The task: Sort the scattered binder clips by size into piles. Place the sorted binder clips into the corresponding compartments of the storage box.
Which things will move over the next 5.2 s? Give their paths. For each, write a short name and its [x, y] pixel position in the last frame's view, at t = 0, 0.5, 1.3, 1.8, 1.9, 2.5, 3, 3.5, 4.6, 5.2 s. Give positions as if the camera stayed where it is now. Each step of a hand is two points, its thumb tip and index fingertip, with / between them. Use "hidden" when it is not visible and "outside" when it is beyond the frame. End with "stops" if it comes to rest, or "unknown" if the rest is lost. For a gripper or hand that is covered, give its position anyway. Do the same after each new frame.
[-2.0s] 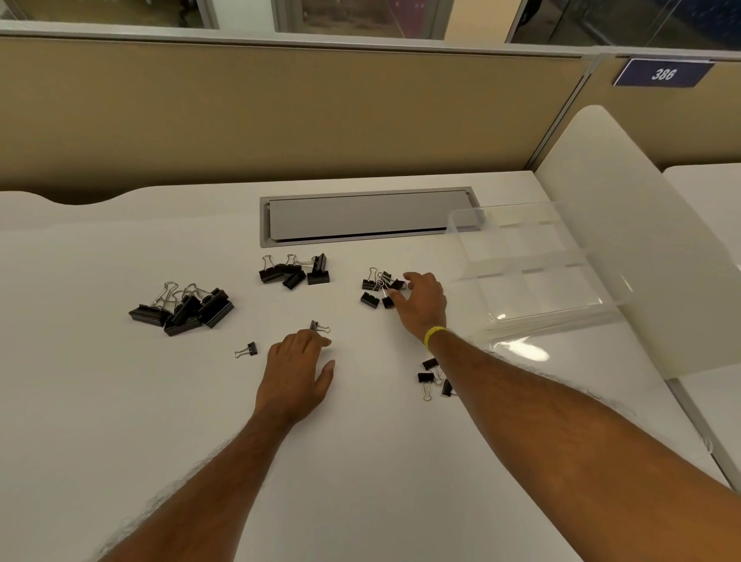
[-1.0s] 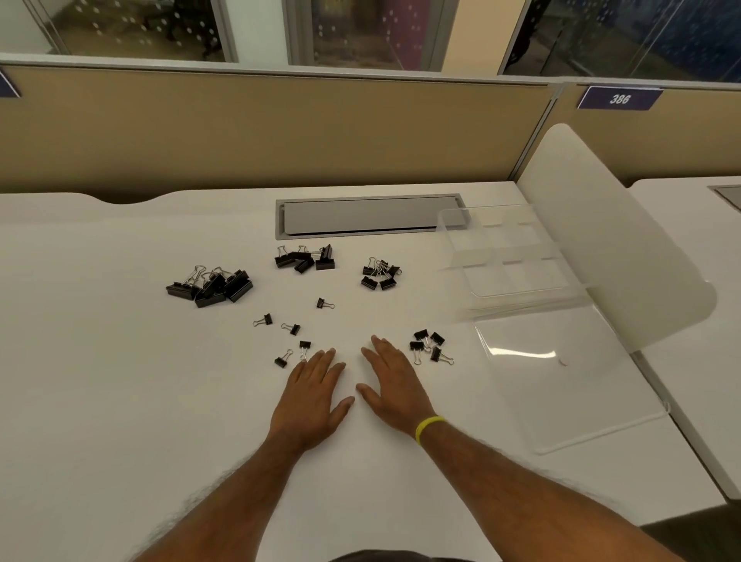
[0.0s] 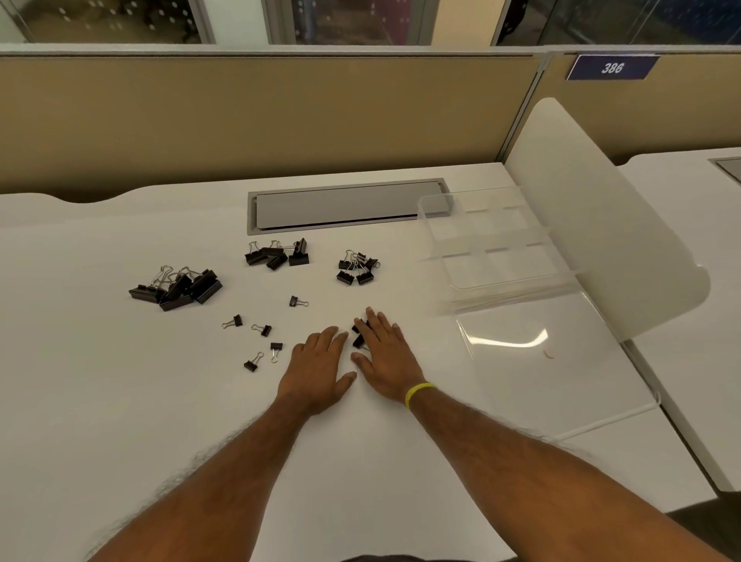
bunch of tiny black binder clips: [264, 333] [264, 333] [271, 334] [267, 349] [266, 350] [309, 383] [351, 398] [372, 396] [376, 389] hidden
left hand: [355, 368]/[343, 328] [366, 346]/[357, 319] [276, 352]/[237, 314] [260, 379]/[240, 327] [260, 376]/[241, 329] [298, 400]/[295, 386] [340, 424]/[339, 383] [366, 409]/[364, 391] [262, 396]/[226, 336] [194, 355]/[159, 313]
right hand: [356, 349]/[360, 314] [371, 348]/[377, 322] [285, 338]/[295, 292] [262, 364]/[262, 318] [263, 371]/[264, 323] [306, 401]/[303, 378] [372, 404]/[376, 380] [374, 419]/[378, 383] [275, 398]/[281, 334] [206, 351]/[217, 293]

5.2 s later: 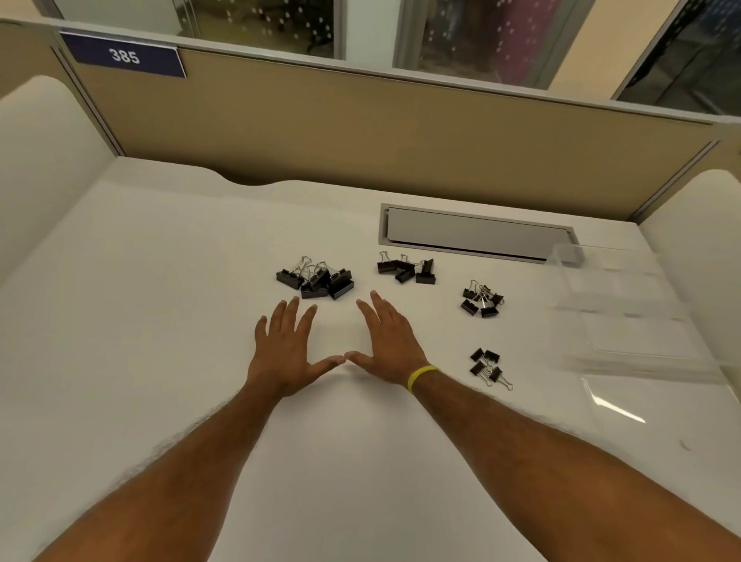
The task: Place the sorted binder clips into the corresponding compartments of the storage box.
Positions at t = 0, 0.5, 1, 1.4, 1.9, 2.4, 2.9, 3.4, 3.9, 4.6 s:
bunch of extra-large black binder clips: [316, 280] [316, 280] [319, 282] [325, 278] [303, 277] [298, 282] [304, 281] [291, 286] [298, 286] [292, 284]
left hand: [340, 351]/[309, 302] [300, 297]/[291, 265] [304, 294]/[299, 265] [309, 270]/[303, 252] [272, 261]/[278, 251] [255, 280]/[261, 270] [264, 282]/[268, 277] [278, 264]/[300, 269] [261, 285]/[265, 281] [260, 288]/[262, 282]
right hand: [344, 348]/[361, 296] [313, 289]/[327, 260] [328, 285]/[333, 274] [330, 273]/[339, 259] [299, 278]/[306, 260] [300, 296]/[324, 275] [317, 287]/[324, 281] [299, 287]/[287, 269] [315, 298]/[331, 275] [306, 277]/[323, 276]

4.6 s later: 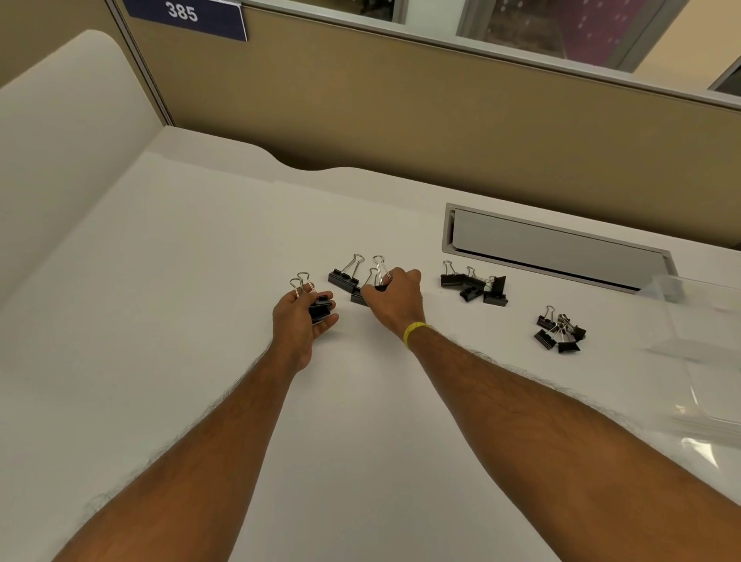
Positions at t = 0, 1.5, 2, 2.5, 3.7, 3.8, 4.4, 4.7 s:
bunch of extra-large black binder clips: [346, 292] [332, 305] [325, 308] [317, 314] [342, 307] [355, 311] [496, 363] [621, 386]
left hand: [313, 296]/[315, 288] [331, 289]/[349, 284] [322, 289]/[336, 289] [312, 292]/[318, 295] [336, 287]/[343, 290] [353, 291]/[364, 293] [512, 348]/[519, 342] [645, 364]/[656, 375]
right hand: [364, 287]/[382, 287] [330, 292]/[334, 287] [305, 321]/[321, 293] [332, 273]/[351, 266] [363, 290]/[369, 292] [375, 299]/[381, 300] [520, 362]/[522, 366] [659, 372]/[648, 378]

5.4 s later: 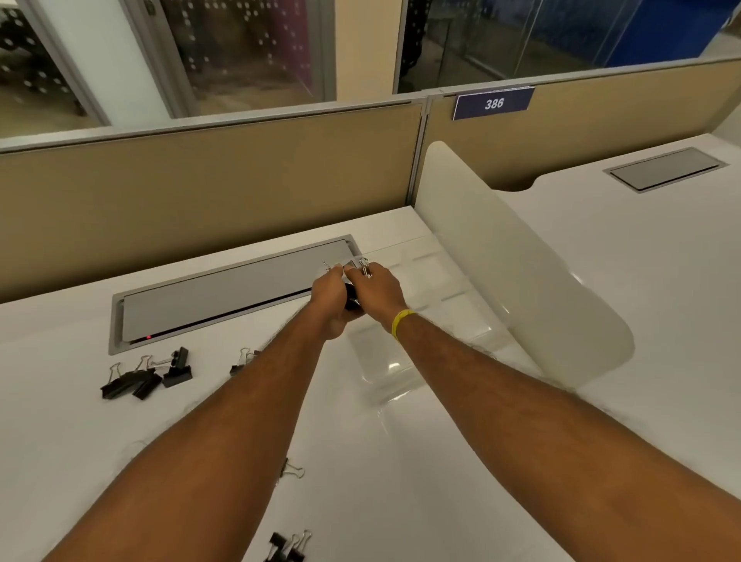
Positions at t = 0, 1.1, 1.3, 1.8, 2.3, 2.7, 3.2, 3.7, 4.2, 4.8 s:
bunch of large black binder clips: [147, 375] [147, 375] [147, 375] [147, 375] [147, 375] [147, 375] [147, 375] [160, 373] stops
left hand: [342, 271]/[361, 277] [312, 276]/[314, 267] [307, 276]/[306, 268] [304, 303]/[291, 291] [261, 446]/[230, 384] [198, 520]/[169, 444] [151, 456]/[123, 407] [162, 399]/[135, 353] [148, 385]/[146, 364] [135, 378]/[138, 372]
right hand: [351, 265]/[351, 276] [346, 286]/[356, 283] [354, 281]/[357, 277] [386, 289]/[376, 272] [290, 418]/[294, 353] [224, 487]/[228, 412] [171, 460]/[176, 393] [168, 399]/[170, 336] [169, 384]/[170, 366] [176, 372]/[180, 372]

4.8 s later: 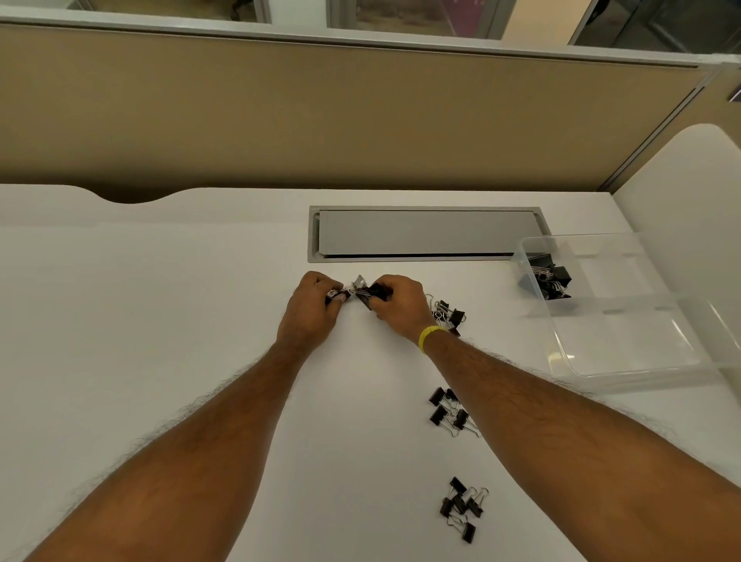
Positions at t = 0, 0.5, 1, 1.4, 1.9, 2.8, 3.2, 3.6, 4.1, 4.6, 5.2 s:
bunch of large black binder clips: [357, 292] [347, 290] [339, 283] [336, 286] [349, 285] [479, 283] [601, 286] [629, 273] [597, 279] stops
left hand: [340, 293]/[338, 287] [333, 285]/[332, 285] [319, 279]/[321, 277] [319, 282]/[319, 279] [333, 285]/[338, 282] [491, 292]/[498, 286] [612, 272]/[606, 264] [643, 253]/[650, 263] [626, 231]/[609, 239] [520, 295]/[471, 259] [372, 330]/[334, 281]
right hand: [372, 299]/[374, 300] [386, 289]/[388, 285] [350, 305]/[363, 287] [363, 301]/[361, 291] [361, 291]/[361, 288] [513, 255]/[497, 259] [647, 270]/[627, 258] [662, 252]/[640, 253] [685, 246]/[652, 251] [548, 305]/[558, 268] [390, 330]/[400, 279]

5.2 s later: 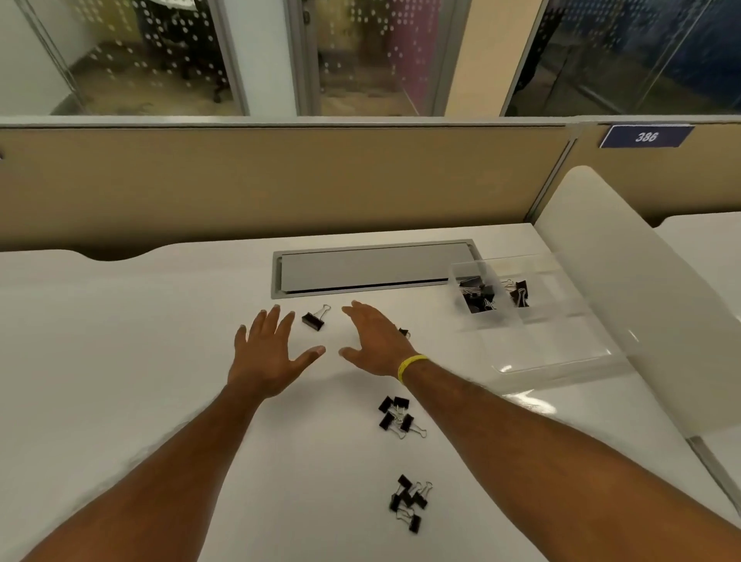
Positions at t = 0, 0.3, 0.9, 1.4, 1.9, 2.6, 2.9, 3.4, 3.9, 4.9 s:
bunch of medium black binder clips: [404, 334] [404, 334] [404, 334] [404, 334] [404, 334] [404, 334] [404, 334] [404, 334] [404, 334] [385, 341]
large black binder clip: [314, 320] [314, 320] [314, 325] [415, 287] [523, 293] [527, 291] hidden hidden hidden hidden
left hand: [319, 346]/[289, 310] [306, 341]/[281, 310] [293, 333]/[280, 306] [354, 324]/[339, 293] [413, 319]/[402, 289] [415, 327]/[402, 296] [411, 360]/[384, 317] [374, 428]/[345, 367] [357, 391]/[337, 343] [381, 365]/[375, 320]
right hand: [339, 347]/[346, 304] [309, 342]/[311, 303] [321, 335]/[308, 333] [433, 295]/[418, 278] [536, 297]/[521, 286] [536, 302]/[528, 277] [479, 336]/[491, 298] [403, 405]/[417, 350] [389, 381]/[402, 334] [398, 346]/[393, 341]

